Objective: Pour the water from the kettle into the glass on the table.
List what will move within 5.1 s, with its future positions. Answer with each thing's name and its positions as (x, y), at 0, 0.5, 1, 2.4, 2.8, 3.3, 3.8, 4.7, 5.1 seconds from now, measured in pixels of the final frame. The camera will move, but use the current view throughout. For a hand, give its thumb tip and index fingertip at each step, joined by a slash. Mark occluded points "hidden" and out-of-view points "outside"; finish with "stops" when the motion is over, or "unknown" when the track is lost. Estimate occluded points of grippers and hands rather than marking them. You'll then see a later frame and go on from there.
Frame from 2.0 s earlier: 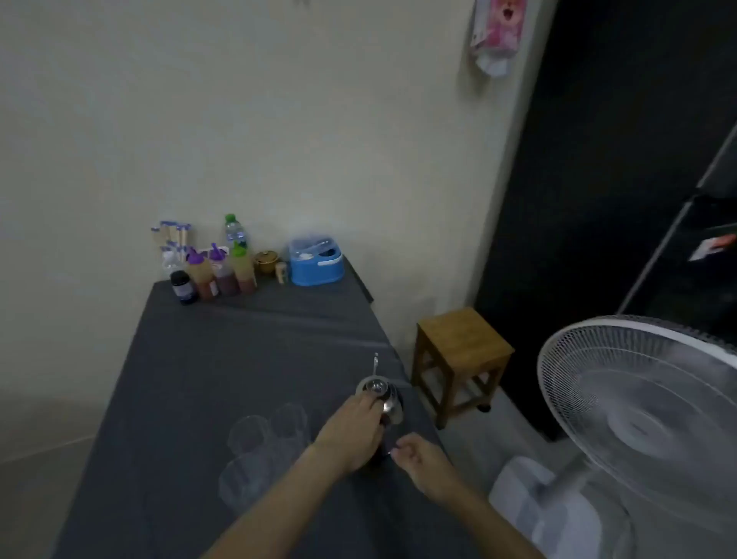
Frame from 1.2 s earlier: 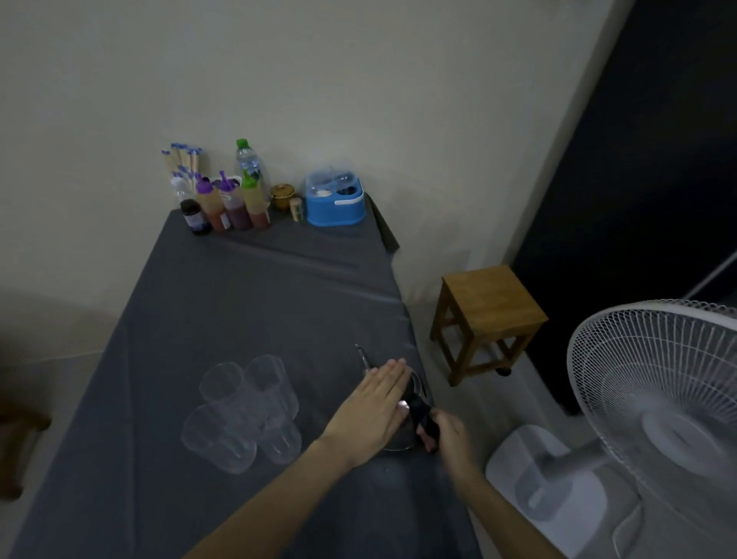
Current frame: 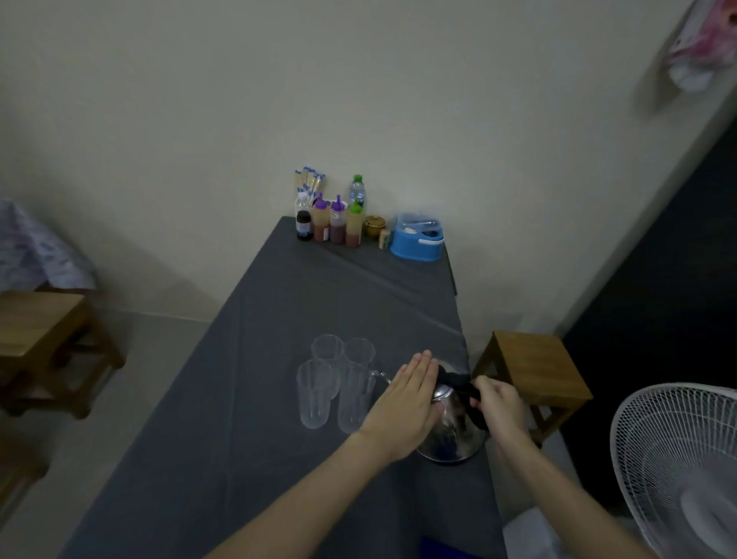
stainless steel kettle with black handle: (448, 420) (445, 414) (447, 402) (456, 386) (452, 382) (451, 379) (454, 386) (411, 384) (399, 368)
left hand: (442, 397)/(433, 356) (435, 392)/(421, 350) (436, 388)/(413, 344) (428, 375)/(408, 333) (425, 374)/(403, 332) (425, 373)/(401, 331) (425, 373)/(407, 331) (396, 363)/(392, 319) (378, 356)/(359, 318)
right hand: (475, 380)/(462, 393) (465, 364)/(454, 382) (458, 353)/(455, 376) (454, 333)/(458, 359) (449, 330)/(455, 356) (445, 326)/(449, 349) (452, 331)/(461, 359) (438, 337)/(426, 354) (402, 313)/(406, 342)

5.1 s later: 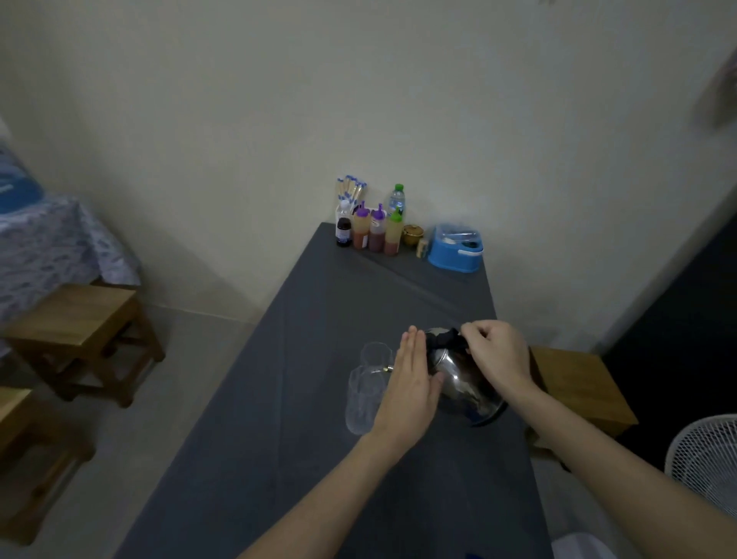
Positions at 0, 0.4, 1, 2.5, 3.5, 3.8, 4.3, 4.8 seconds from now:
stainless steel kettle with black handle: (463, 380) (462, 371) (460, 370) (461, 368) (471, 393) (486, 369) (485, 354) (481, 348)
left hand: (441, 367)/(420, 328) (435, 369)/(410, 328) (433, 369)/(406, 330) (433, 366)/(407, 326) (462, 364)/(458, 321) (481, 357)/(452, 309) (476, 350)/(438, 314) (472, 346)/(433, 311)
right hand: (465, 325)/(471, 355) (450, 319)/(454, 344) (446, 318)/(455, 343) (444, 316)/(452, 339) (504, 350)/(495, 370) (495, 321)/(497, 346) (473, 309)/(482, 331) (470, 301)/(478, 323)

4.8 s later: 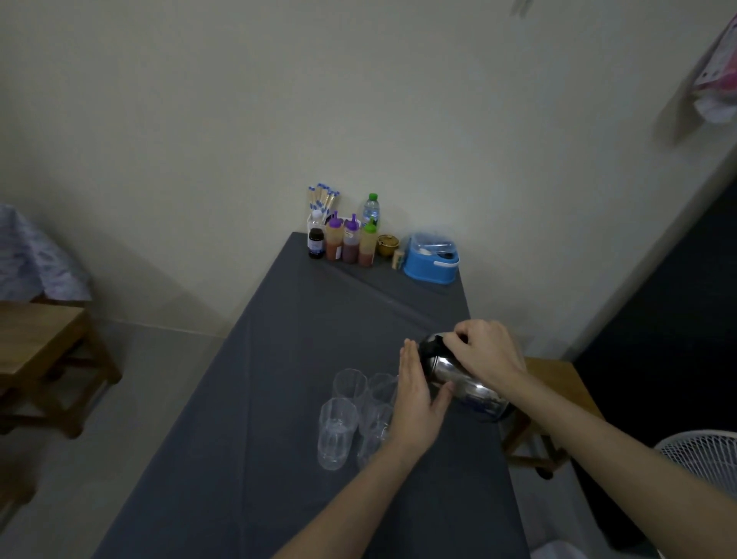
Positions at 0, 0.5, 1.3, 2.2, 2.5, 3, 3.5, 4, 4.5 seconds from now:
stainless steel kettle with black handle: (462, 382) (461, 374) (462, 373) (464, 397) (437, 375) (425, 362) (425, 359) (423, 356) (418, 353)
left hand: (453, 379)/(410, 340) (454, 375)/(405, 337) (456, 375)/(406, 335) (451, 386)/(425, 331) (422, 371)/(386, 322) (410, 367)/(361, 329) (412, 362)/(357, 336) (413, 362)/(358, 335) (407, 358)/(351, 335)
right hand: (449, 330)/(459, 354) (442, 327)/(456, 350) (441, 323)/(456, 346) (474, 348)/(474, 376) (432, 327)/(437, 352) (401, 320)/(415, 338) (390, 320)/(405, 337) (388, 314)/(406, 330) (376, 317)/(397, 331)

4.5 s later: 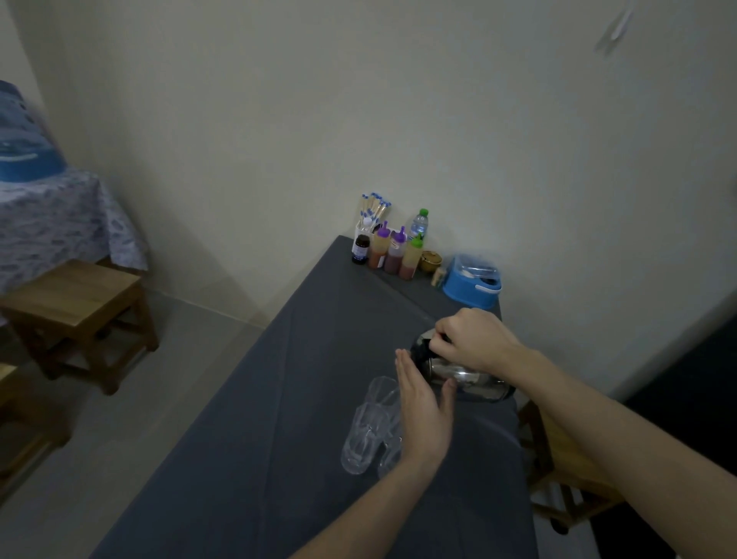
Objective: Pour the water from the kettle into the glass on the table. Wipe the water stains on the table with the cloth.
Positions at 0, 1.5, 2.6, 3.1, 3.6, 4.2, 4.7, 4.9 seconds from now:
stainless steel kettle with black handle: (463, 373) (502, 462) (503, 484) (495, 481) stops
left hand: (456, 375)/(402, 344) (512, 441)/(518, 389) (498, 491)/(522, 448) outside/(512, 515) outside outside/(168, 527) outside/(164, 524) outside/(164, 524)
right hand: (429, 330)/(450, 347) (543, 435)/(533, 449) (535, 499)/(534, 507) outside outside outside outside outside/(405, 544)

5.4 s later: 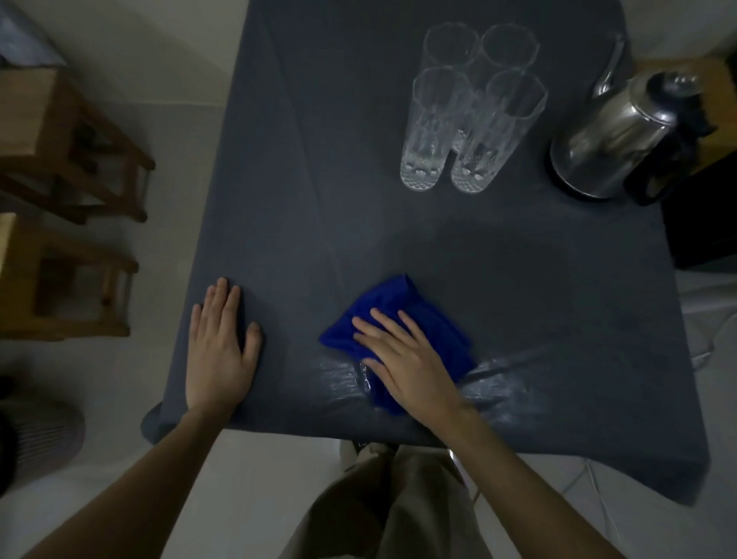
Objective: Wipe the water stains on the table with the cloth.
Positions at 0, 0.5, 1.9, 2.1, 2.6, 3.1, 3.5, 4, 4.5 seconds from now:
blue cloth: (395, 340) (553, 346) (633, 382) (646, 386) (330, 373) (570, 363) (373, 337) (498, 366) (459, 328)
right hand: (367, 356)/(359, 336) (531, 371)/(532, 323) (629, 394)/(624, 354) (624, 381)/(625, 349) (295, 403)/(292, 368) (558, 384)/(550, 339) (350, 361)/(338, 338) (506, 395)/(481, 361) (435, 332)/(436, 306)

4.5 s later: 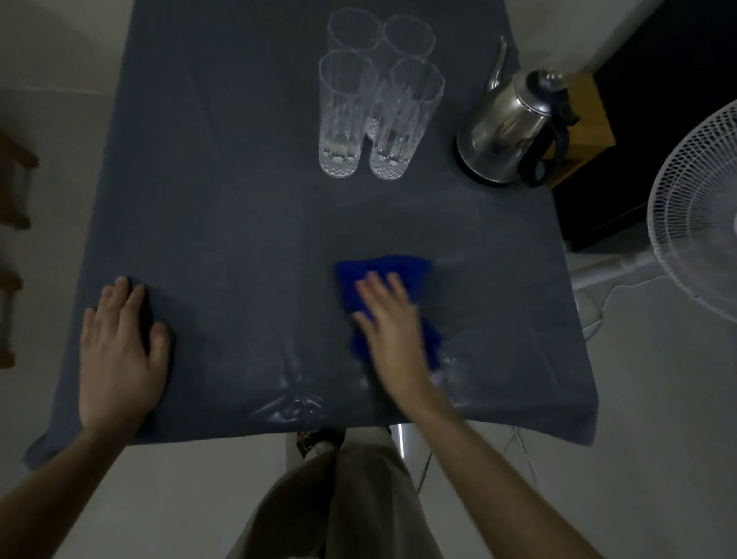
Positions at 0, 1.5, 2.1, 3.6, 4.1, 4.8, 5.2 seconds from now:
blue cloth: (387, 310) (526, 299) (284, 281) (486, 274) (309, 348) (332, 350) (430, 339)
right hand: (362, 314)/(363, 289) (507, 323)/(506, 302) (248, 320)/(251, 285) (463, 282)/(470, 271) (296, 383)/(286, 351) (302, 369)/(299, 351) (427, 355)/(418, 343)

